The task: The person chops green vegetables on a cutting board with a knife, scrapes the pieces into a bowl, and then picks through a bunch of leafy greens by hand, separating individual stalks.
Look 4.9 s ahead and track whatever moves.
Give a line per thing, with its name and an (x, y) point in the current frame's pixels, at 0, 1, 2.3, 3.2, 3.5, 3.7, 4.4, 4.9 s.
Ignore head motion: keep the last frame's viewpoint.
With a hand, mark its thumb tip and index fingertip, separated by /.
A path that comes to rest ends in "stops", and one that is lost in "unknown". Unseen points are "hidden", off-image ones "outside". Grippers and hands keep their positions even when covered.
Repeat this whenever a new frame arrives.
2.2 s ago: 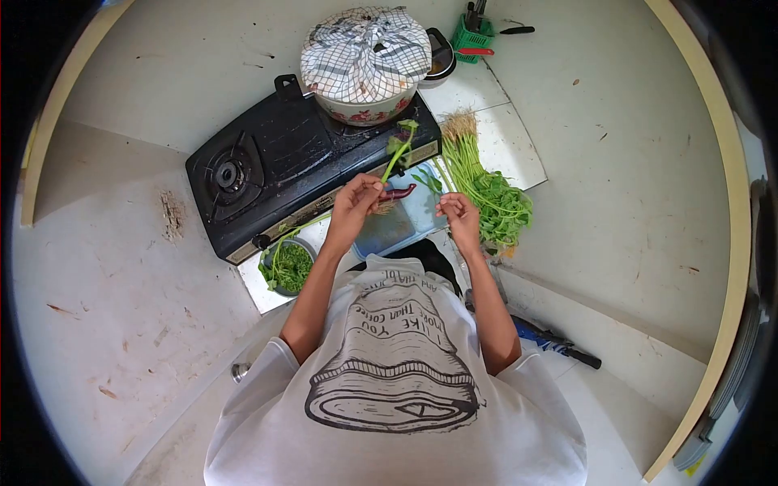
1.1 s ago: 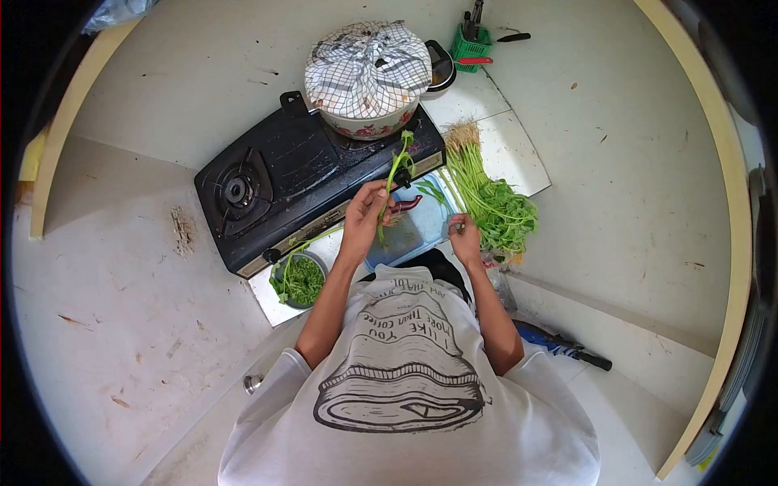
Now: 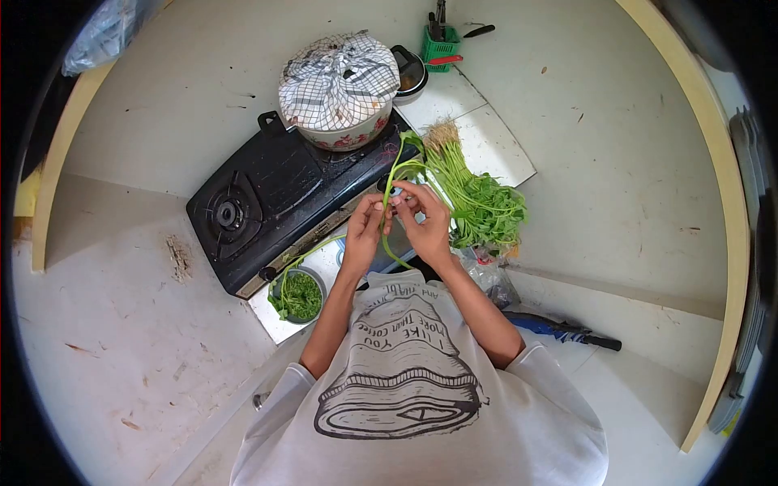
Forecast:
thin green vegetable stalk: (385, 204) (388, 210) (382, 208) (352, 212) (357, 211) (359, 212) (391, 212) (396, 210)
left hand: (380, 203)/(391, 202) (385, 209)/(394, 212) (380, 206)/(389, 211) (351, 209)/(359, 204) (355, 210)/(363, 203) (358, 209)/(365, 200) (391, 220)/(393, 208) (393, 216)/(395, 209)
right hand: (399, 201)/(396, 183) (402, 203)/(403, 193) (418, 205)/(416, 202) (433, 201)/(433, 194) (438, 220)/(441, 212) (444, 221)/(446, 213) (413, 203)/(408, 189) (413, 205)/(413, 196)

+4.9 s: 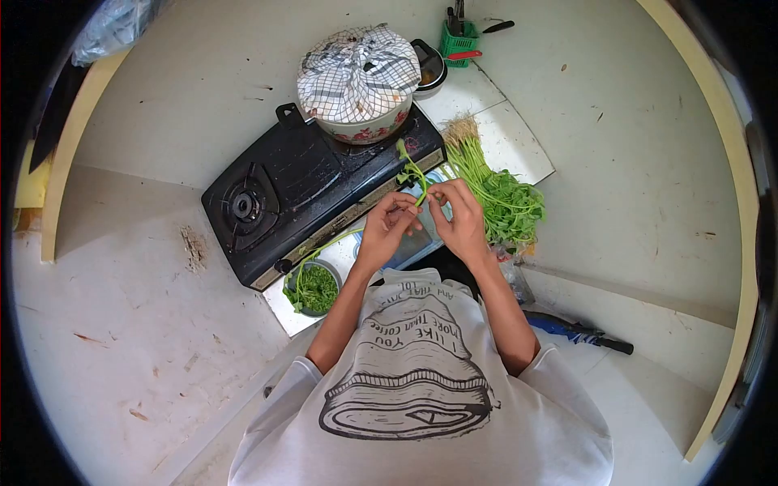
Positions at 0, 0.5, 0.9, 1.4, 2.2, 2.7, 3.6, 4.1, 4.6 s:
thin green vegetable stalk: (417, 204) (418, 203) (418, 202) (388, 213) (388, 213) (402, 210) (418, 216) (424, 217) (415, 220)
left hand: (413, 211)/(416, 203) (416, 207)/(419, 203) (416, 202)/(419, 199) (389, 200)/(393, 194) (388, 197)/(394, 192) (404, 198)/(410, 191) (421, 206)/(424, 199) (429, 202)/(429, 198) (421, 202)/(422, 198)
right hand: (434, 199)/(434, 191) (428, 207)/(430, 197) (438, 198)/(440, 192) (454, 203)/(454, 198) (461, 218)/(464, 213) (428, 190)/(427, 176) (433, 202)/(436, 195) stops

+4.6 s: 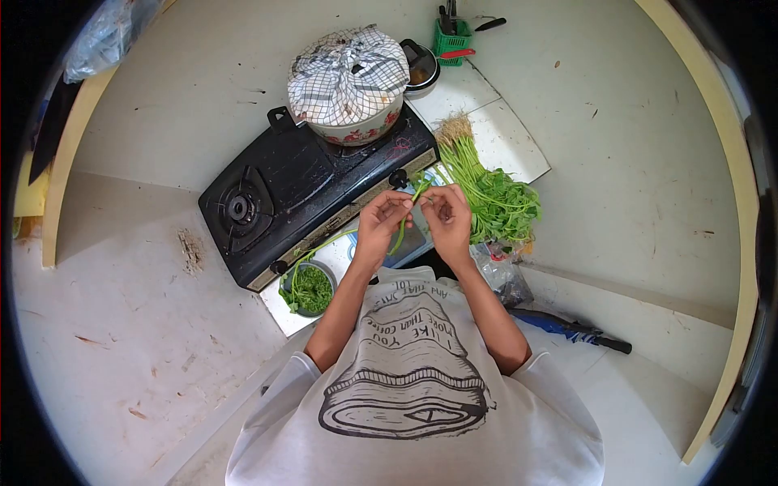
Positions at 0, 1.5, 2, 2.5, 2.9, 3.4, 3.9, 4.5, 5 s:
thin green vegetable stalk: (404, 221) (381, 217) (385, 216) (392, 217) (407, 213) (406, 214) (409, 210) (412, 205) (404, 207)
left hand: (408, 204)/(410, 200) (381, 200)/(385, 190) (384, 199)/(388, 188) (398, 203)/(403, 190) (408, 216)/(412, 202) (401, 204)/(410, 197) (406, 201)/(417, 195) (412, 198)/(415, 192) (405, 194)/(406, 191)
right hand: (425, 200)/(427, 195) (445, 202)/(442, 197) (435, 213)/(435, 205) (422, 187)/(414, 173) (427, 194)/(418, 187) (422, 192)/(413, 183) (423, 191)/(413, 179) (425, 192)/(421, 181) (416, 193)/(414, 184)

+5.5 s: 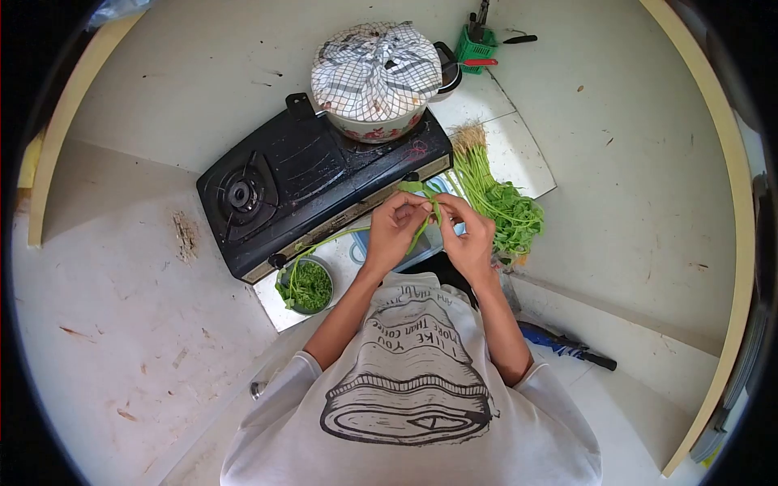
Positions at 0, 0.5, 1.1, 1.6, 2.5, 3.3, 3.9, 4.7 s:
thin green vegetable stalk: (424, 222) (418, 228) (391, 230) (389, 234) (407, 220) (416, 226) (407, 227) (386, 223)
left hand: (428, 209)/(430, 206) (422, 220)/(424, 216) (398, 213)/(405, 214) (399, 211)/(406, 213) (418, 202)/(424, 207) (434, 229)/(434, 221) (429, 228)/(431, 223) (401, 207)/(406, 207)
right hand: (441, 209)/(440, 199) (431, 222)/(433, 210) (464, 216)/(459, 209) (452, 196)/(453, 185) (466, 203)/(466, 192) (452, 229)/(448, 215) (445, 229)/(444, 220) (459, 216)/(455, 215)

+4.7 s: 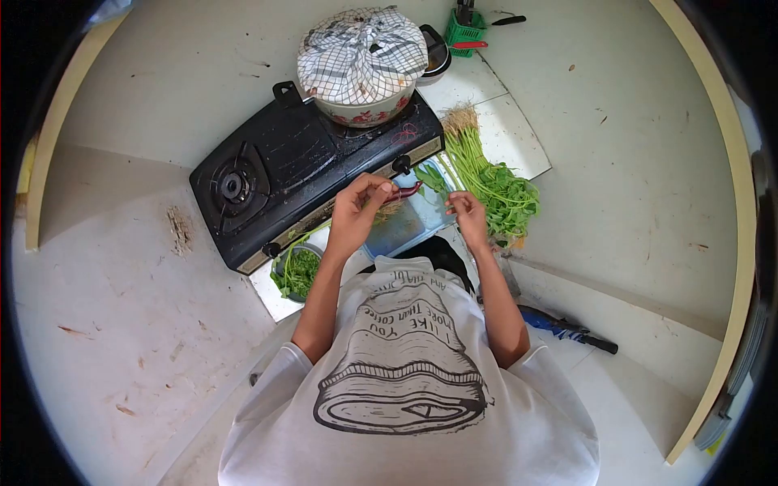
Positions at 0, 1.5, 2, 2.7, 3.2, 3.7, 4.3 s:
thin green vegetable stalk: (374, 204) (371, 206) (347, 243) (334, 220) (331, 222) (332, 222) hidden
left hand: (389, 187)/(394, 187) (328, 174)/(337, 175) (281, 258)/(284, 255) (305, 274)/(306, 271) (300, 269)/(298, 273) (329, 243)/(326, 235) (332, 235)/(330, 227)
right hand: (451, 197)/(448, 196) (408, 231)/(404, 217) (397, 226)/(395, 219) (383, 226)/(380, 217) (370, 213)/(367, 208) (361, 218)/(356, 213) (356, 217)/(354, 209)

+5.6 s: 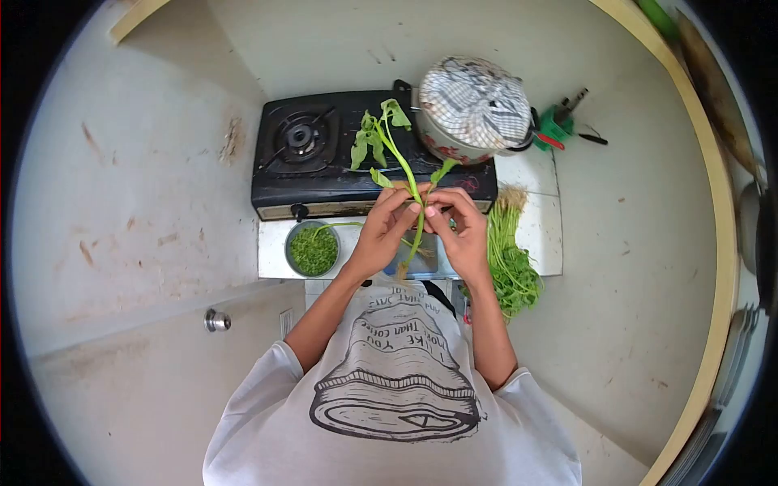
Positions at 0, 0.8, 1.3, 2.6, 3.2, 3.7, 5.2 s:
leafy green stalk with roots: (411, 180) (483, 225) (468, 226) (450, 217) (453, 213) (471, 223) (452, 211)
left hand: (417, 207)/(428, 186) (505, 251)/(516, 248) (491, 250)/(496, 250) (458, 240)/(464, 237) (463, 234)/(466, 230) (477, 240)/(479, 233) (468, 219)/(466, 215)
right hand: (429, 210)/(428, 200) (499, 259)/(499, 259) (484, 255)/(479, 259) (476, 252)/(477, 250) (475, 235)/(479, 225) (486, 238)/(489, 234) (465, 247)/(458, 250)

